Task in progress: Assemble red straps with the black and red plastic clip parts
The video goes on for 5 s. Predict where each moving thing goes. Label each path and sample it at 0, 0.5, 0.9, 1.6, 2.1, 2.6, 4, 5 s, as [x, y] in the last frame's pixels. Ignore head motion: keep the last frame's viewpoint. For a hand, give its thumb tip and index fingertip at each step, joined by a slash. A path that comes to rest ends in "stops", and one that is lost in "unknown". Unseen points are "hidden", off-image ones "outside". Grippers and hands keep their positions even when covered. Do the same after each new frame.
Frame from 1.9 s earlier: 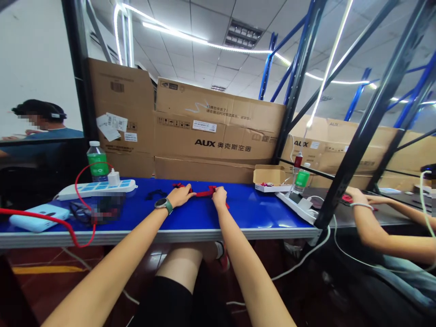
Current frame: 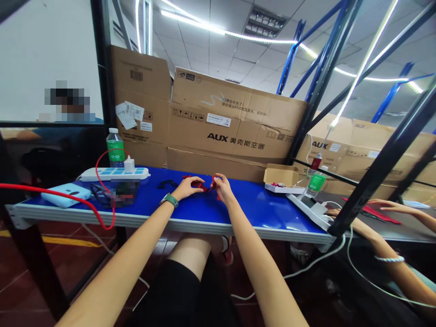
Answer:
red strap: [208, 189] [207, 184] [205, 183] [206, 185] [202, 184] [201, 183] [197, 180] [201, 181]
right hand: [215, 177]/[215, 174] [208, 183]/[209, 180] [207, 184]/[207, 183] [207, 184]/[209, 181] [207, 184]/[208, 185] [210, 178]/[213, 181] [203, 183]/[205, 182] [207, 181]/[208, 179]

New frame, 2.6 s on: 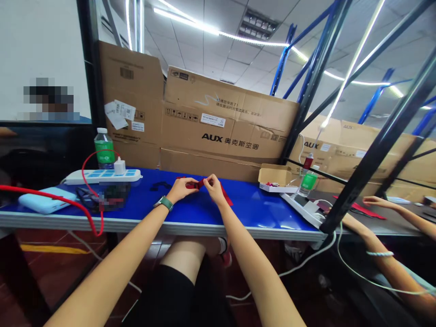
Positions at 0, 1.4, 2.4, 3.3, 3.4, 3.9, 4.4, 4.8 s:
left hand: [200, 190]/[200, 183] [197, 183]/[196, 181] [200, 188]/[199, 181] [196, 181]/[195, 179] stops
right hand: [205, 180]/[208, 182] [198, 185]/[200, 183] [202, 182]/[203, 181] [197, 188]/[197, 180] [198, 184]/[198, 180] stops

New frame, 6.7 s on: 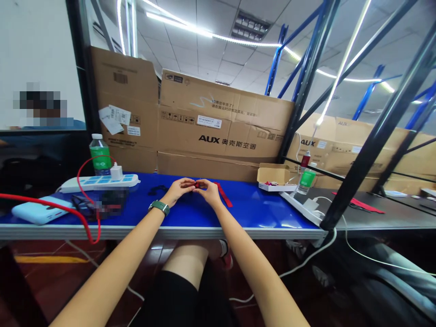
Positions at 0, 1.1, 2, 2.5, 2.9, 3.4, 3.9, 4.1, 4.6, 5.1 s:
red strap: [196, 184] [194, 186] [193, 188] [186, 188] [196, 189] [195, 184] stops
red strap: [225, 196] [225, 196] [225, 196] [225, 196] [225, 196] [225, 196] [225, 196] [223, 198] [207, 189] [203, 184]
black plastic clip: hidden hidden hidden hidden hidden hidden hidden [203, 208] [190, 187] [190, 185]
left hand: [195, 188]/[194, 182] [190, 184]/[190, 187] [192, 184]/[190, 185] [183, 186]/[183, 183] [176, 190]/[178, 186] [178, 192]/[182, 188] [199, 199]/[198, 198] [201, 206]/[203, 200] [194, 191]/[195, 190] [192, 188]/[194, 186]
right hand: [194, 189]/[196, 183] [197, 190]/[196, 183] [195, 191]/[197, 187] [191, 199]/[190, 189] [196, 192]/[195, 190] [200, 193]/[195, 189] [211, 190]/[209, 188] [213, 190]/[214, 188] [216, 190]/[213, 186] [212, 182]/[208, 178]

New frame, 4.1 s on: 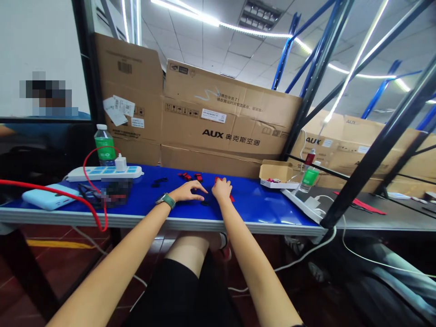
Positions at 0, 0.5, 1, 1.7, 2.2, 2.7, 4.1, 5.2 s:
red strap: [228, 192] [212, 182] [209, 177] [216, 182] [216, 187] [208, 176] [203, 183] [200, 179]
black plastic clip: [206, 202] [193, 180] [193, 179] hidden hidden hidden [193, 179] [196, 178]
left hand: [203, 200]/[205, 194] [197, 185]/[197, 183] [195, 182]/[197, 180] [175, 186]/[172, 183] [176, 184]/[178, 180] unknown
right hand: [216, 185]/[217, 183] [218, 185]/[215, 181] [215, 176]/[211, 173] [218, 175]/[213, 173] [219, 172]/[216, 170] [204, 177]/[206, 174] [201, 182]/[199, 185] [200, 184]/[198, 178]

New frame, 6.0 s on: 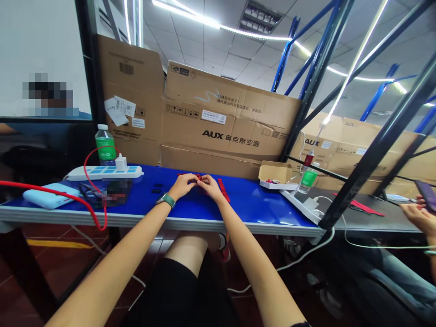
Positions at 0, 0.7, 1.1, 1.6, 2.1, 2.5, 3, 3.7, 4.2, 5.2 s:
red strap: [198, 179] [194, 182] [197, 181] [196, 180] [197, 179] [197, 181] [203, 195] [198, 181] [199, 180] [206, 179]
left hand: [197, 184]/[199, 183] [196, 180]/[197, 180] [197, 181]/[197, 181] [197, 181]/[199, 181] [195, 179]/[196, 180] [192, 177]/[197, 177] [197, 182]/[200, 177] [199, 180]/[198, 180] [199, 182]/[196, 178] [175, 184]/[169, 180]
right hand: [197, 181]/[200, 180] [200, 182]/[197, 181] [200, 183]/[196, 183] [201, 183]/[198, 182] [199, 181]/[196, 178] [199, 180]/[202, 176] [201, 177]/[201, 174] [203, 180]/[203, 181] [204, 179]/[203, 180] [217, 176]/[216, 176]

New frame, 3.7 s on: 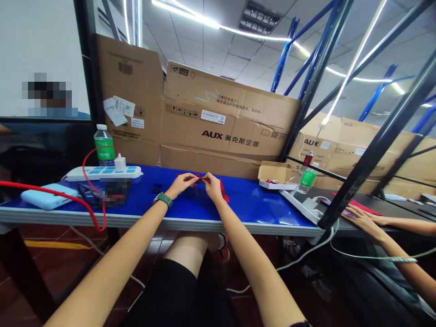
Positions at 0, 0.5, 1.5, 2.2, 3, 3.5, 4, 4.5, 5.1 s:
red strap: [198, 182] [199, 180] [206, 179] [214, 175] [208, 193] [210, 191] [214, 181] [205, 196] [206, 199]
black plastic clip: [200, 179] [202, 179] hidden hidden hidden hidden hidden [205, 197] [206, 204]
black plastic clip: hidden hidden hidden [184, 184] [195, 179] [194, 177] [193, 177] [196, 177] [197, 178]
left hand: [199, 180]/[198, 180] [199, 182]/[196, 178] [175, 184]/[169, 180] [183, 185]/[184, 186] [197, 180]/[196, 177] [197, 179]/[194, 175] [195, 176]/[192, 175] [196, 178]/[193, 175] [197, 180]/[194, 177]
right hand: [203, 180]/[203, 181] [204, 180]/[203, 180] [217, 176]/[216, 176] [219, 172]/[216, 172] [208, 177]/[203, 176] [208, 175]/[210, 173] [224, 171]/[224, 175] [202, 179]/[200, 179] [200, 179]/[197, 183]

